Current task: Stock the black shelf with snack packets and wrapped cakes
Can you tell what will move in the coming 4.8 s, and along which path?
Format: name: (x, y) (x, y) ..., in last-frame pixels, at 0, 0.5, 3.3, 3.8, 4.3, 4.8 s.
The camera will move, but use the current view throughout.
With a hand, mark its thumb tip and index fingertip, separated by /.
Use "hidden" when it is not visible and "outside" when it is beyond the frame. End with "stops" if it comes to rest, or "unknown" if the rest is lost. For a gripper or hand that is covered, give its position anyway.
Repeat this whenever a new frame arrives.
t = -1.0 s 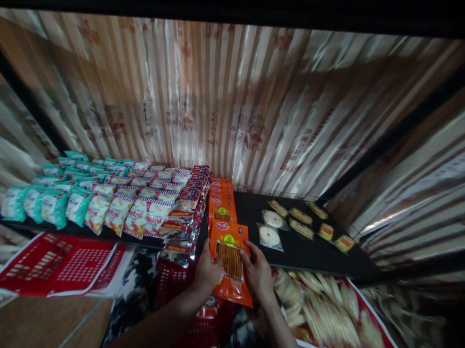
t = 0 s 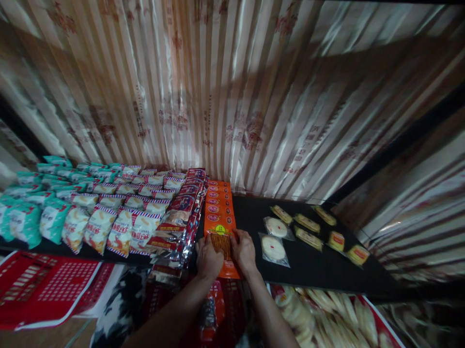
orange snack stick packet: (213, 309) (213, 309) hidden outside outside (229, 333)
left hand: (216, 249)/(209, 235) (216, 251)/(209, 234) (186, 313)/(188, 322) unknown

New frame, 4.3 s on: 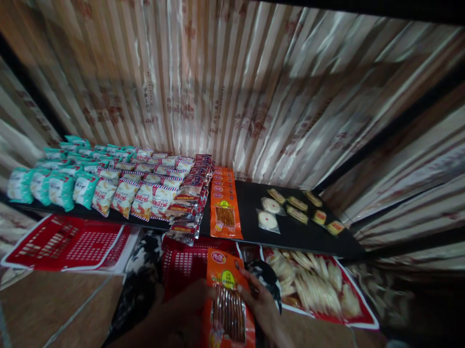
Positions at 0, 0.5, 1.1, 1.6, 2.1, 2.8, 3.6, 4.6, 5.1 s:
orange snack stick packet: (230, 305) (235, 274) (232, 236) (229, 227) stops
right hand: (239, 284)/(237, 270) (248, 258)/(251, 246) (245, 226)/(247, 217) (241, 218)/(241, 212) (240, 217)/(239, 211) (240, 217)/(240, 212) (240, 214)/(237, 211) (244, 204)/(240, 203) (246, 200)/(243, 197)

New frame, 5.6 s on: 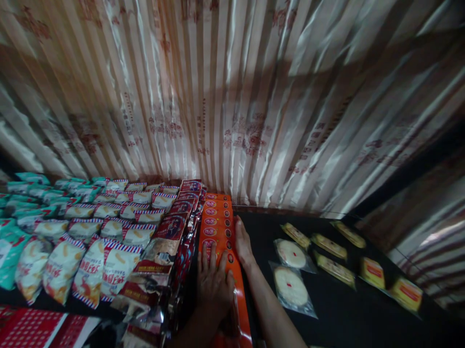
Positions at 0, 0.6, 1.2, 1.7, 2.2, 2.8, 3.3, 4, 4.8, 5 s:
orange snack stick packet: (225, 305) (223, 303) (223, 302) (226, 303) (224, 299) (222, 299) (220, 300) (219, 304) (218, 303) (214, 305)
left hand: (233, 271)/(227, 250) (232, 269)/(225, 249) (232, 270)/(225, 249) (232, 270)/(224, 249) (231, 271)/(225, 250) (229, 271)/(224, 250) (227, 271)/(224, 251) (225, 273)/(224, 252) (231, 297)/(237, 277) outside/(246, 329)

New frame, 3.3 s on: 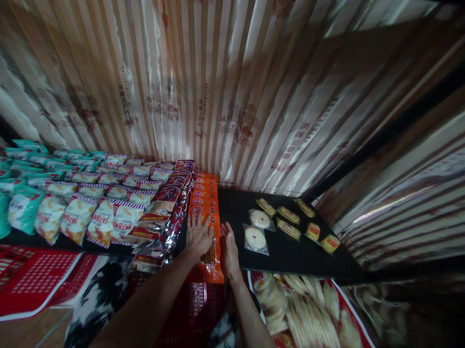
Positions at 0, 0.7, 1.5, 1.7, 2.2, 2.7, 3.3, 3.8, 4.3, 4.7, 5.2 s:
left hand: (212, 226)/(211, 214) (211, 227)/(211, 214) (214, 239)/(219, 228) (213, 276)/(222, 254) (194, 347)/(210, 309) outside/(208, 324) outside/(195, 311) outside outside outside outside
right hand: (231, 233)/(228, 223) (211, 239)/(212, 228) (209, 246)/(210, 232) (214, 242)/(215, 232) (207, 304)/(203, 289) (202, 318)/(195, 304) (194, 312)/(184, 304) outside/(206, 346) outside outside outside

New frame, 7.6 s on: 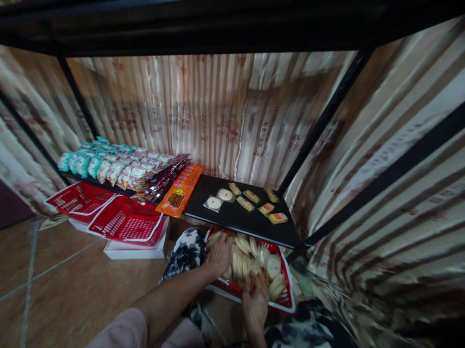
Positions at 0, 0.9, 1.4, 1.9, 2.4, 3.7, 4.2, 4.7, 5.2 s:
wrapped round white cake with red label: hidden (227, 237) (222, 224) (228, 208) (227, 184) (209, 174) stops
left hand: (229, 248)/(233, 246) (213, 229)/(219, 229) (212, 215)/(215, 216) (221, 209)/(220, 206) (220, 189)/(219, 185) (211, 180)/(212, 179) (206, 174)/(208, 169) (192, 180)/(196, 176) (190, 185)/(190, 180)
right hand: (248, 281)/(250, 273) (235, 253)/(246, 243) (225, 232)/(227, 227) (230, 210)/(232, 213) (227, 185)/(229, 186) (213, 175)/(215, 175) unknown

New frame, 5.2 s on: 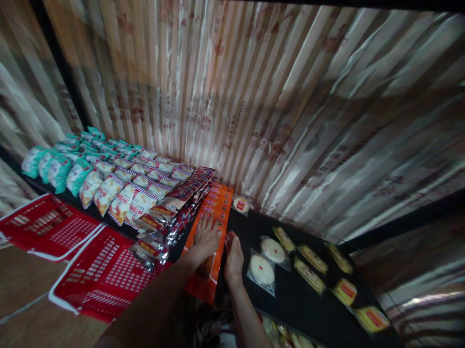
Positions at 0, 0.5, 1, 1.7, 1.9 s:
right hand: (237, 238)/(231, 231) (234, 238)/(227, 231) (232, 237)/(225, 230) (248, 243)/(246, 235) (273, 262)/(270, 253)

